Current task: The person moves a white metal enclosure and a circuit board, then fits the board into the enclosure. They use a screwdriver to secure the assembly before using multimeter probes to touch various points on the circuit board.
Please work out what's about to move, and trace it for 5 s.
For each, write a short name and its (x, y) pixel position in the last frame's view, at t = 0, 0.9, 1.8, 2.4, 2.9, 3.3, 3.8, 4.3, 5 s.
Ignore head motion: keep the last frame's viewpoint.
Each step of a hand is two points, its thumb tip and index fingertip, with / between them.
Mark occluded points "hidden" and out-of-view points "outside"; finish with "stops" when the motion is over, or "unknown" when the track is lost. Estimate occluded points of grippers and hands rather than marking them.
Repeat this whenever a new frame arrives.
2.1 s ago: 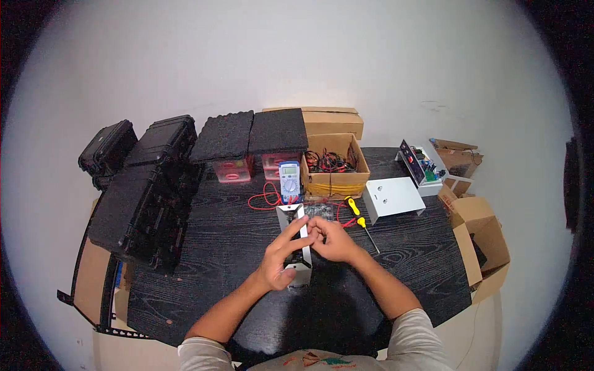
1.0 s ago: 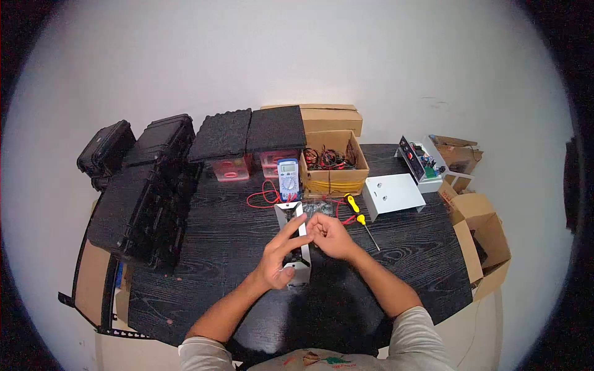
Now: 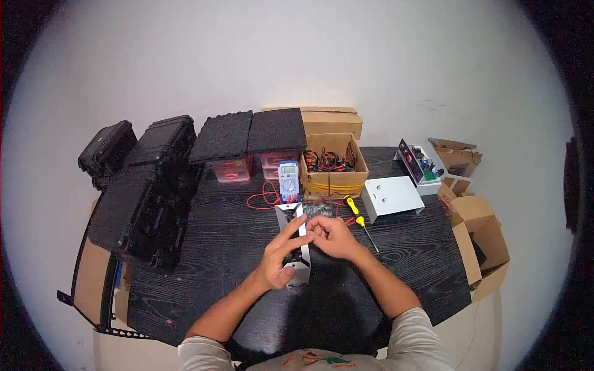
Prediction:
white metal enclosure with green circuit board: (294, 243) (302, 242) (292, 256) stops
yellow and black screwdriver: (359, 220) (359, 220) (358, 216) (347, 195) (310, 222) (304, 227) (306, 235) (307, 233) (306, 229)
left hand: (294, 269)/(311, 234) (313, 270)/(294, 210) (294, 280)/(299, 216) (296, 285)/(306, 225) (302, 287)/(293, 229) stops
right hand: (309, 236)/(309, 230) (317, 218)/(315, 207) (353, 213)/(359, 192) (349, 205)/(359, 169) (313, 230)/(323, 192) (308, 236)/(316, 198) (300, 244)/(305, 212) (307, 240)/(310, 210) (310, 237)/(314, 210)

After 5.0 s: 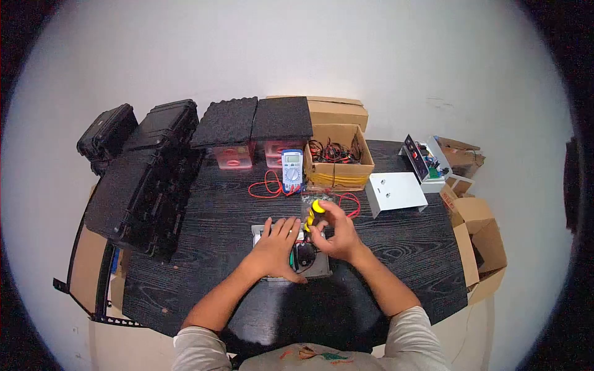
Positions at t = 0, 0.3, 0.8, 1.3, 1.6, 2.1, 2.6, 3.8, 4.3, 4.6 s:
yellow and black screwdriver: (310, 222) (311, 234) (308, 235) (308, 236) (309, 238) (309, 238) (311, 239) (310, 244) stops
right hand: (313, 230)/(319, 201) (310, 242)/(312, 210) (308, 245)/(309, 213) (307, 245)/(308, 215) (306, 247)/(307, 218) (303, 248)/(304, 214) (303, 249)/(306, 214) (300, 252)/(304, 223) (304, 251)/(305, 224) (307, 254)/(307, 223)

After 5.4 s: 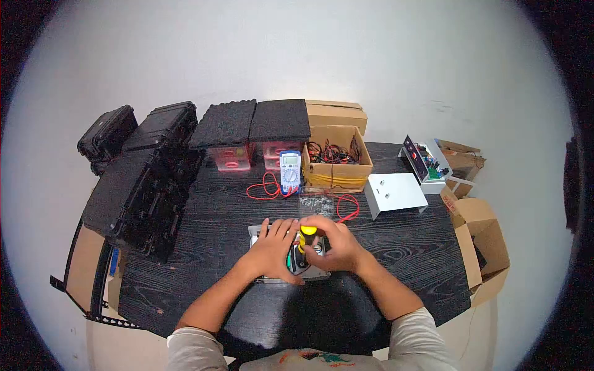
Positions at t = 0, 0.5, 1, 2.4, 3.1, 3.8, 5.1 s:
white metal enclosure with green circuit board: (288, 253) (288, 253) (288, 254) (276, 270) (289, 277) (295, 257) (295, 257)
yellow and black screwdriver: (304, 241) (334, 205) (361, 215) (368, 230) stops
red multimeter probe with lead: (347, 218) (347, 218) (347, 218) (347, 218) (347, 218) hidden (351, 199)
right hand: (301, 252)/(302, 221) (331, 207)/(341, 174) (359, 215)/(357, 203) (308, 291)/(285, 268) (321, 306)/(288, 246) (322, 223)/(325, 211) (348, 190)/(348, 195)

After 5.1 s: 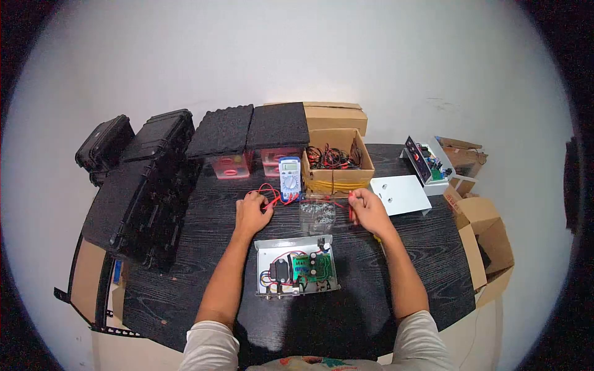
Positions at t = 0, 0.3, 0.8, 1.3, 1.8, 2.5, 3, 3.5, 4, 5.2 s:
red multimeter probe with lead: (270, 203) (268, 199) (274, 196) (268, 201) (268, 201) (269, 202) (249, 207) (267, 229) (290, 245) (291, 242)
red multimeter probe with lead: (353, 208) (351, 207) (351, 201) (360, 196) (364, 195) (373, 185) (371, 183) (356, 195) (329, 248) (345, 240)
left hand: (270, 206)/(266, 204) (266, 202)/(264, 199) (272, 195)/(270, 186) (288, 186)/(293, 177) (290, 187)/(294, 176) (270, 203)/(263, 199) (255, 208)/(246, 203) (268, 220)/(266, 221) (293, 243)/(288, 239) (299, 248)/(294, 242)
right hand: (349, 197)/(350, 202) (347, 196)/(347, 201) (351, 204)/(355, 197) (350, 197)/(360, 196) (353, 194)/(360, 200) (379, 178)/(367, 171) (371, 179)/(372, 172) (360, 187)/(357, 187) (326, 249)/(324, 248) (334, 245)/(336, 240)

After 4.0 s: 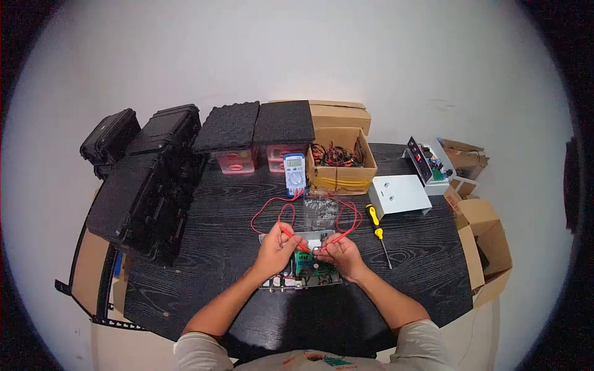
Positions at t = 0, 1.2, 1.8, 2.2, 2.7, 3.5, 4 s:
red multimeter probe with lead: (332, 243) (347, 236) (344, 241) stops
left hand: (297, 237)/(292, 233) (302, 243)/(298, 237) (303, 246)/(298, 240) (304, 247)/(300, 241) stops
right hand: (329, 243)/(327, 242) (336, 240)/(338, 235) (332, 246)/(334, 241) stops

